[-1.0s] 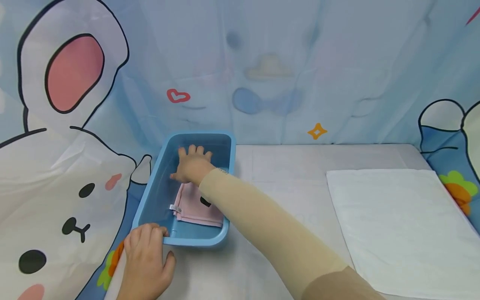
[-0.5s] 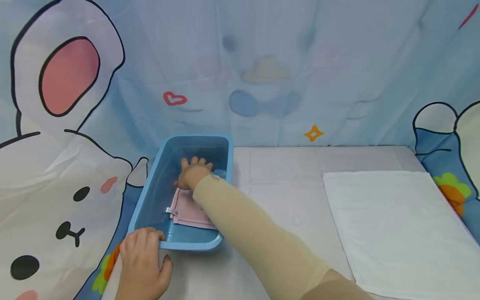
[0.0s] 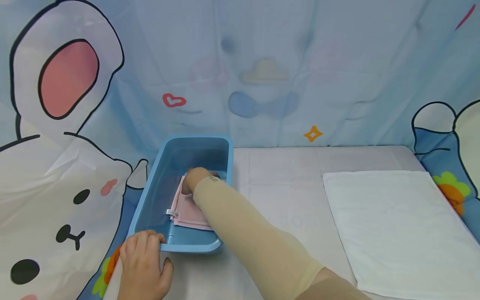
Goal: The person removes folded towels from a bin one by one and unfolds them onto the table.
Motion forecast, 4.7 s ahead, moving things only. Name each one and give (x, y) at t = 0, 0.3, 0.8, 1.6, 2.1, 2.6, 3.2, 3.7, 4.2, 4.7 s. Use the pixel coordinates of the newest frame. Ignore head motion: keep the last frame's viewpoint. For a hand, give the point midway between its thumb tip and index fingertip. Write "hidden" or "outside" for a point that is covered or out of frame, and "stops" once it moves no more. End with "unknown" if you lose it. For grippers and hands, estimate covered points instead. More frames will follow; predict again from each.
pink towel: (193, 204) (193, 204) (193, 205) (193, 210) (193, 204) (194, 198) (197, 188) (197, 183) (195, 176) (194, 165)
right hand: (204, 183) (204, 190) (205, 193) (209, 193) unknown

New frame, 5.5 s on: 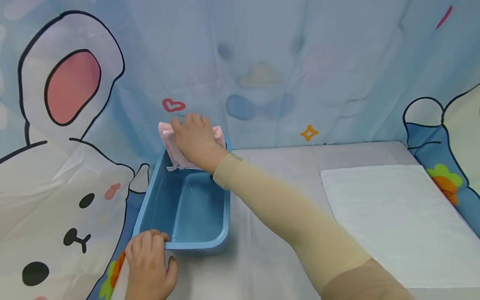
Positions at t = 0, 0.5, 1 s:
pink towel: (192, 147) (195, 133) hidden
right hand: (197, 134) (201, 113) unknown

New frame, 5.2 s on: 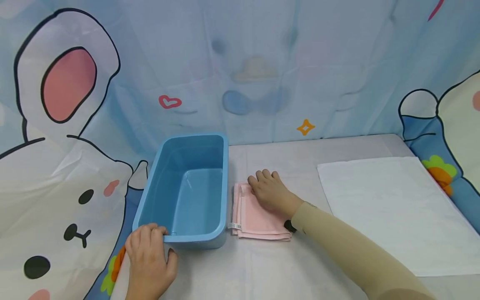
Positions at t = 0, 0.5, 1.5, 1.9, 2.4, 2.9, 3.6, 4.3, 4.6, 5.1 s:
pink towel: (262, 212) (262, 213) (262, 213) (262, 213) (262, 213) (263, 212) (267, 212) (273, 212) (277, 212) (280, 213)
left hand: (183, 239) (185, 235) (261, 254) (275, 249) (270, 245) (272, 245) stops
right hand: (266, 186) (267, 184) (256, 186) (255, 188) (255, 187) (260, 186) (273, 184) (300, 185) (312, 184) (326, 186)

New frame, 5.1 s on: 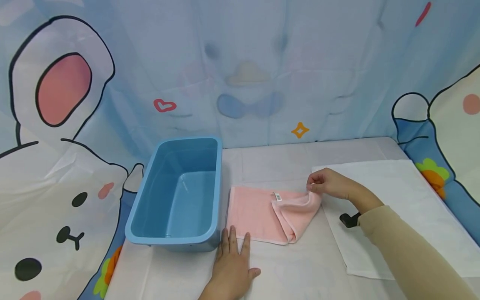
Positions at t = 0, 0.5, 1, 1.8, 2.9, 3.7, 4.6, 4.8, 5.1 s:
pink towel: (274, 215) (274, 215) (273, 216) (277, 217) (288, 220) (287, 220) (282, 220) (281, 220) (278, 221)
left hand: (268, 248) (268, 248) (268, 248) (269, 247) (283, 245) (273, 228) (263, 205) (262, 201) (260, 196)
right hand: (319, 189) (311, 188) (304, 199) (323, 208) (314, 187) (315, 199) (317, 210) (315, 213) (314, 218)

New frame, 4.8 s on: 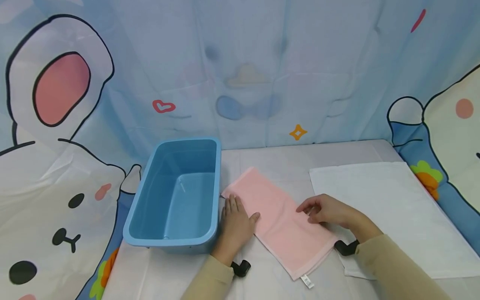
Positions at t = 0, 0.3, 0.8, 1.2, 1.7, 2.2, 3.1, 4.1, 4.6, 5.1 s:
pink towel: (279, 222) (277, 222) (272, 224) stops
left hand: (261, 203) (259, 197) (260, 189) (259, 187) (262, 199) (262, 222) (263, 248) unknown
right hand: (313, 214) (312, 220) (308, 228) (305, 230) (308, 228) (301, 217) (252, 214) (258, 219) (258, 217) (262, 212)

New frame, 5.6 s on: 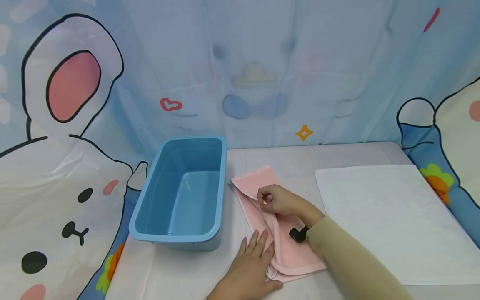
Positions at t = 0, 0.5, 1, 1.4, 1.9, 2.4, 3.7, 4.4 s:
left hand: (291, 258) (288, 251) (281, 250) (272, 251) (262, 250) (251, 251) (262, 249) (271, 203)
right hand: (275, 205) (284, 199) (299, 193) (310, 193) (324, 196) (331, 201) (337, 190) (325, 179)

